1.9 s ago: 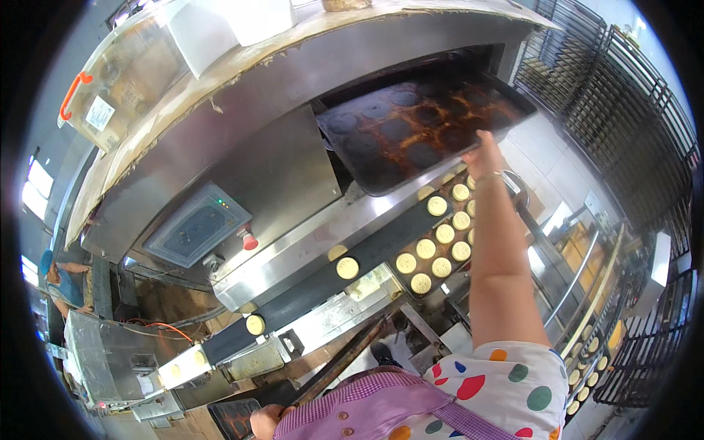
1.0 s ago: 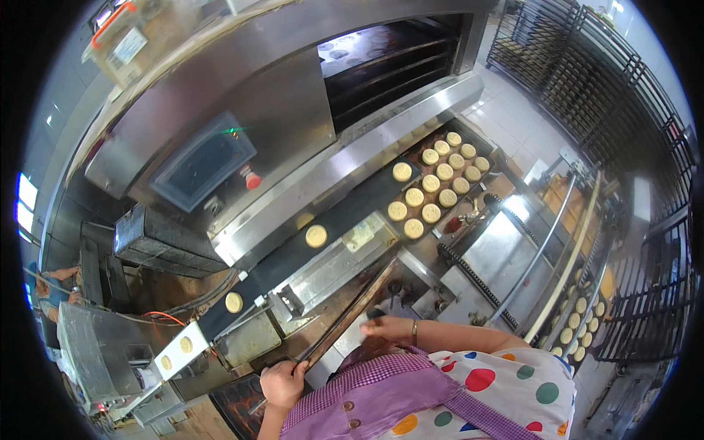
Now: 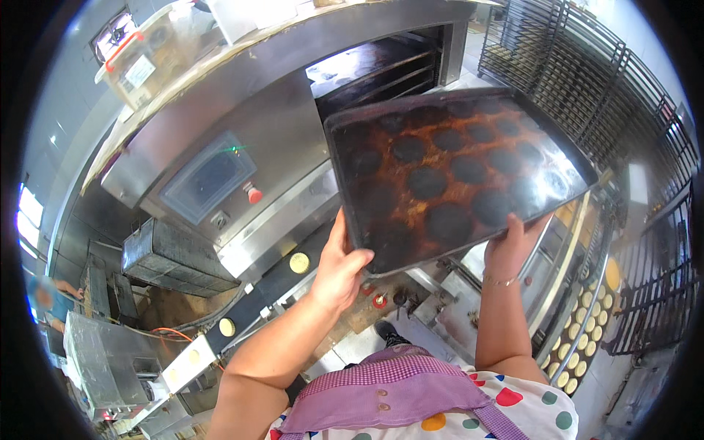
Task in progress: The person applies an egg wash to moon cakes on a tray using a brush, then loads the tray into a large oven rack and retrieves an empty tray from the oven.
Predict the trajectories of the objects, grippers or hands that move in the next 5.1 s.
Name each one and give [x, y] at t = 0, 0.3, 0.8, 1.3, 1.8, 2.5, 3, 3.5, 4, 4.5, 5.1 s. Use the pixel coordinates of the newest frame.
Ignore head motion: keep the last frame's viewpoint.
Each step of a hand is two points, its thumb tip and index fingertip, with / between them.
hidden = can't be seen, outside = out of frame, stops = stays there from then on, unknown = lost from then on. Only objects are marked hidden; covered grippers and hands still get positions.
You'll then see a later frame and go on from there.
empty dark baking tray: [456, 176] [415, 86] [346, 81] hidden hidden hidden hidden hidden hidden hidden hidden
empty dark baking tray: [245, 414] [245, 414] [245, 414] [273, 437] [291, 434] outside [306, 432] [442, 190] [387, 75] hidden hidden
left hand: [373, 259]/[363, 203] [372, 142]/[356, 113] [290, 264]/[271, 243] [304, 432]/[294, 432] outside outside outside [383, 282]/[353, 211] [354, 121]/[339, 110] [303, 268]/[297, 252] [384, 383]/[383, 382]
right hand: [513, 218]/[547, 197] [473, 108]/[494, 96] [359, 62]/[378, 60] [343, 260]/[345, 261] [380, 389]/[383, 387] [362, 421]/[364, 416] [374, 405]/[366, 390] [508, 225]/[531, 199] [416, 79]/[440, 76] [349, 75]/[366, 70] [411, 353]/[414, 362]

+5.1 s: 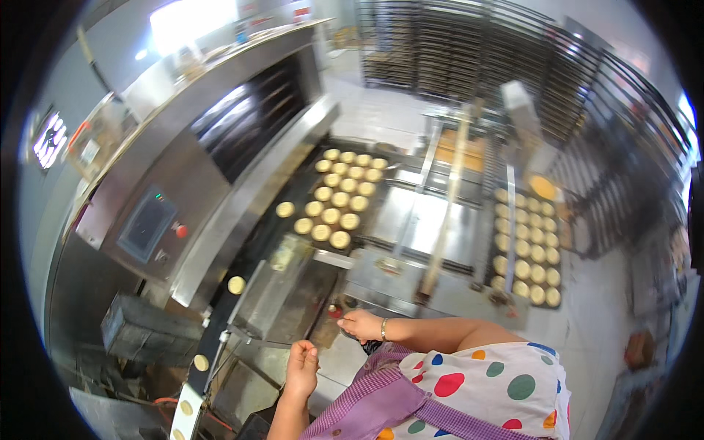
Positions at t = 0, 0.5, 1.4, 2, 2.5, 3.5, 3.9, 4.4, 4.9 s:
wooden pastry brush: hidden hidden [550, 212] [550, 212] [550, 212] [534, 203] [532, 172] [534, 174] [540, 183]
left hand: [314, 349]/[313, 350] [401, 396]/[400, 394] [567, 343]/[559, 343] [549, 301]/[547, 299] [552, 269]/[549, 271] [544, 280]/[541, 282] [543, 279]/[541, 280] [544, 277]/[542, 278] [546, 273]/[545, 275]
right hand: [339, 322]/[348, 331] [477, 372]/[472, 369] [589, 351]/[580, 357] [578, 294]/[574, 292] [563, 236]/[560, 229] [531, 210]/[526, 207] [528, 181]/[524, 178] [529, 182]/[527, 182] [537, 192]/[532, 187]

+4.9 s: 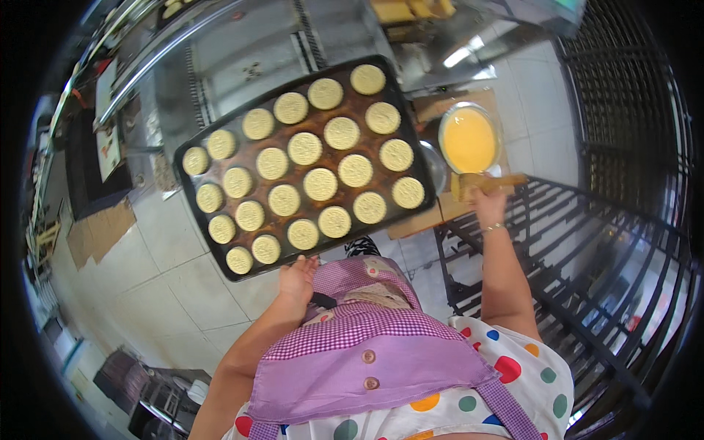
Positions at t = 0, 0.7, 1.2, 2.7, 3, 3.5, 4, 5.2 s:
wooden pastry brush: [484, 184] [308, 98] [224, 137] [412, 113] [407, 121] [496, 166] [480, 174] [256, 216]
left hand: [303, 256]/[301, 255] [268, 287]/[267, 285] [252, 291]/[250, 287] [283, 292]/[279, 286] [303, 282]/[299, 275] [320, 279]/[316, 271] [313, 280]/[310, 272] [254, 308]/[250, 301]
right hand: [472, 185]/[478, 169] [322, 104]/[328, 88] [240, 136]/[244, 115] [406, 118]/[416, 104] [397, 126]/[405, 110] [487, 168]/[492, 161] [470, 173]/[481, 160] [268, 213]/[271, 192]

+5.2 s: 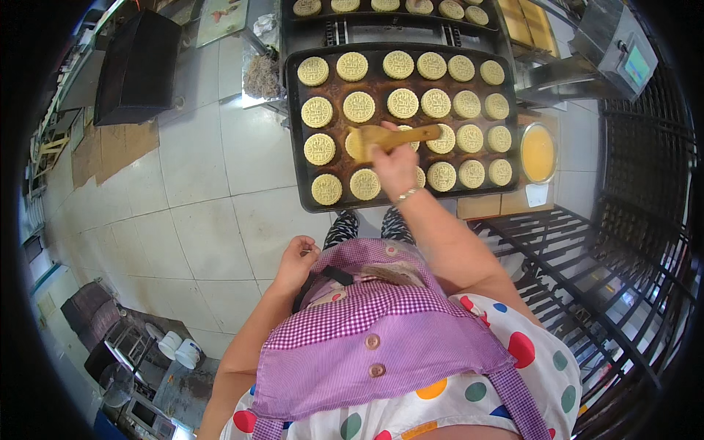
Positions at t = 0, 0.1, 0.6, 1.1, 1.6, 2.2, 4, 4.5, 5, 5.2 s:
wooden pastry brush: [392, 137] [375, 135] [447, 152] [497, 182] [527, 180] [318, 159] [486, 158] [512, 59] [512, 190] [396, 190]
left hand: [317, 252]/[313, 244] [317, 252]/[312, 244] [311, 256]/[305, 247] [322, 255]/[315, 243] [327, 250]/[321, 237] [305, 263]/[296, 254] [381, 235]/[373, 222] [386, 236]/[377, 224] [352, 242]/[346, 227] [330, 242]/[324, 227]
right hand: [386, 145]/[394, 127] [372, 142]/[380, 125] [433, 160]/[439, 145] [478, 181]/[484, 171] [515, 180]/[521, 171] [319, 183]/[324, 173] [483, 161]/[481, 152] [505, 67]/[509, 70] [499, 190]/[503, 180] [387, 194]/[388, 184]

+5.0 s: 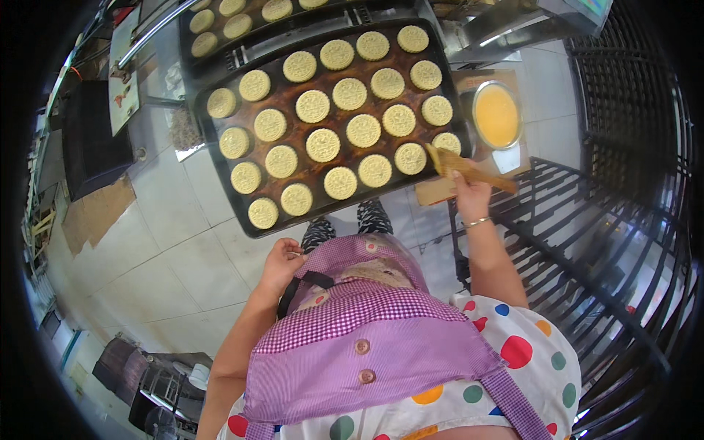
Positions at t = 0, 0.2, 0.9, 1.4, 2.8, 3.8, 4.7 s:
baking tray of moon cakes: [336, 119] [336, 119] [336, 119] [336, 115] [404, 235] [413, 225] [489, 210]
wooden pastry brush: [468, 169] [338, 194] [400, 166] [464, 155] hidden hidden hidden
left hand: [306, 259]/[298, 245] [286, 263]/[278, 249] [241, 235]/[236, 233] [224, 207]/[231, 206] [196, 186]/[233, 179] [239, 102]/[287, 109] [354, 152]/[364, 144]
right hand: [452, 173]/[456, 161] [323, 208]/[323, 197] [404, 172]/[411, 161] [488, 159]/[477, 158] [443, 370]/[444, 353] [398, 360]/[410, 353] [446, 269]/[461, 262]

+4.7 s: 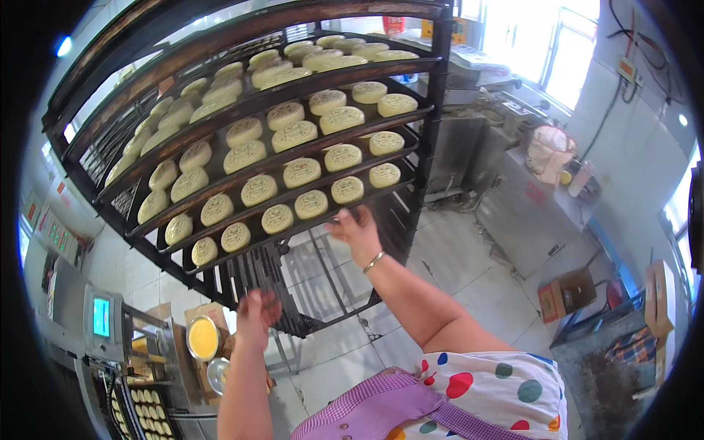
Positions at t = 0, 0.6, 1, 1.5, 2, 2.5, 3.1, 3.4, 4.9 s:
baking tray of moon cakes: [148, 412] [148, 412] [148, 412] outside outside outside outside stops
wooden pastry brush: hidden [232, 368] [232, 368] [232, 368] [232, 368] [222, 374] [199, 329] [196, 337] outside
left hand: [255, 296]/[260, 294] [245, 435]/[245, 432] outside outside outside outside outside outside outside
right hand: [341, 214]/[347, 208] [234, 369]/[237, 366] [228, 399]/[229, 391] [249, 358]/[246, 342] [215, 347]/[215, 344] [222, 372]/[217, 368] [195, 337]/[197, 332] [193, 346]/[191, 337] outside

